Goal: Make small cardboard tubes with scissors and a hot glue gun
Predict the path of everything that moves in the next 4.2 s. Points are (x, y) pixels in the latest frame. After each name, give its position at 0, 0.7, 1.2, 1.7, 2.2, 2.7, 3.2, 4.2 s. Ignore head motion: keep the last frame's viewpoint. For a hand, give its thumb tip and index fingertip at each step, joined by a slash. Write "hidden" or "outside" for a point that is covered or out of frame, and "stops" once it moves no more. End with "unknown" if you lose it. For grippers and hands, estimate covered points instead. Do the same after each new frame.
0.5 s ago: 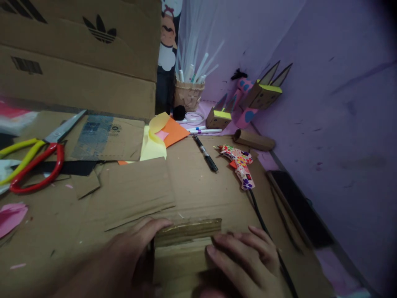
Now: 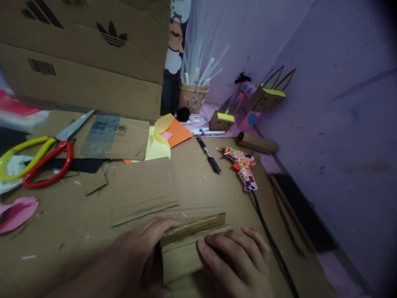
left hand: (147, 286)/(182, 229) (153, 280)/(186, 234) (152, 273)/(184, 232) (150, 273)/(184, 234) (156, 269)/(179, 228) (151, 269)/(179, 235) (151, 263)/(175, 237) (150, 257)/(176, 240)
right hand: (212, 258)/(199, 247) (211, 261)/(195, 245) (201, 252)/(197, 249) (200, 245)/(186, 230) (201, 246)/(189, 230) (203, 259)/(201, 222) (225, 260)/(228, 246) (223, 264)/(224, 256)

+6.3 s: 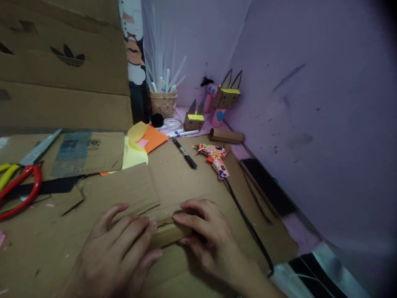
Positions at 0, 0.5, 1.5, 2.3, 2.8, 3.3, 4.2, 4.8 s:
brown cardboard piece rolled into a tube: (161, 233) (162, 231) (158, 232) (153, 236) (134, 242) (147, 234) (141, 218) (144, 211)
left hand: (149, 241)/(157, 232) (152, 240)/(156, 229) (155, 238)/(160, 231) (82, 224)/(86, 232) (115, 241)/(107, 244) (119, 232)/(110, 237) (106, 220)/(101, 229) (120, 228)/(105, 221)
right hand: (186, 236)/(176, 221) (195, 240)/(191, 212) (194, 231)/(185, 208) (168, 245)/(159, 221) unknown

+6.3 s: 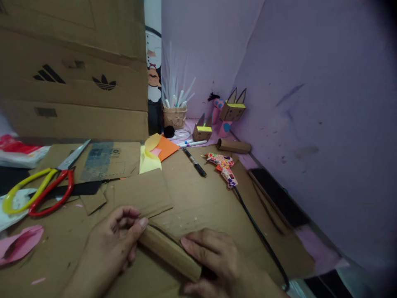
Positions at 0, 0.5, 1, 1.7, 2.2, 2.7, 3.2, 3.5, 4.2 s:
brown cardboard piece rolled into a tube: (169, 250) (180, 216) (154, 209) (163, 212) (158, 215) (162, 219) (162, 215) (177, 191) (172, 198)
left hand: (148, 217)/(138, 217) (144, 230)/(132, 208) (162, 214)/(165, 196) (167, 226)/(166, 195) (164, 223)/(167, 196) (159, 231)/(172, 200) (159, 229)/(170, 197) (122, 200)/(123, 183) (146, 216)/(148, 210)
right hand: outside/(180, 242) (193, 251)/(197, 219) (172, 234)/(175, 193) (164, 215)/(178, 190) (178, 211)/(177, 204) (168, 223)/(169, 220) (166, 222)/(164, 214) (186, 195)/(184, 191) (183, 201)/(184, 194)

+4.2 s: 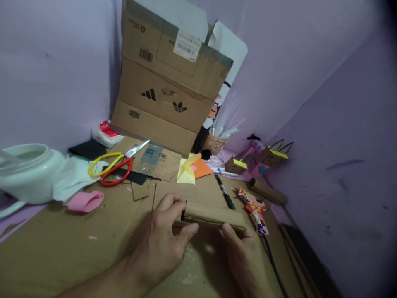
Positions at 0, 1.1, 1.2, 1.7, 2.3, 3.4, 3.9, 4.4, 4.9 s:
brown cardboard piece rolled into a tube: (213, 216) (205, 227) (205, 227) (210, 217) (205, 218) (207, 211) (210, 234) (209, 233) (208, 214)
left hand: (192, 222)/(194, 217) (184, 189)/(194, 197) (184, 189)/(193, 193) (202, 224)/(198, 208) (198, 216)/(198, 210) (185, 204)/(190, 202) (198, 218)/(198, 214) (199, 219)/(199, 212) (199, 223)/(197, 213)
right hand: (221, 223)/(218, 217) (209, 234)/(210, 232) (211, 233)/(210, 229) (216, 224)/(210, 217) (213, 223)/(206, 217) (224, 229)/(227, 230) (230, 257)/(233, 266) (223, 259)/(225, 264) (230, 221)/(224, 226)

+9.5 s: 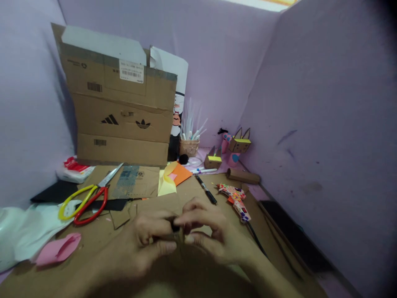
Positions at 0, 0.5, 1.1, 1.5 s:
brown cardboard piece rolled into a tube: (178, 233) (173, 201) (179, 214) (184, 222)
left hand: (176, 242)/(172, 263) (166, 207)/(163, 214) (176, 220)/(173, 202) (178, 224)/(178, 212)
right hand: (187, 238)/(177, 229) (208, 212)/(209, 206) (197, 221)/(194, 222) (192, 224)/(191, 219)

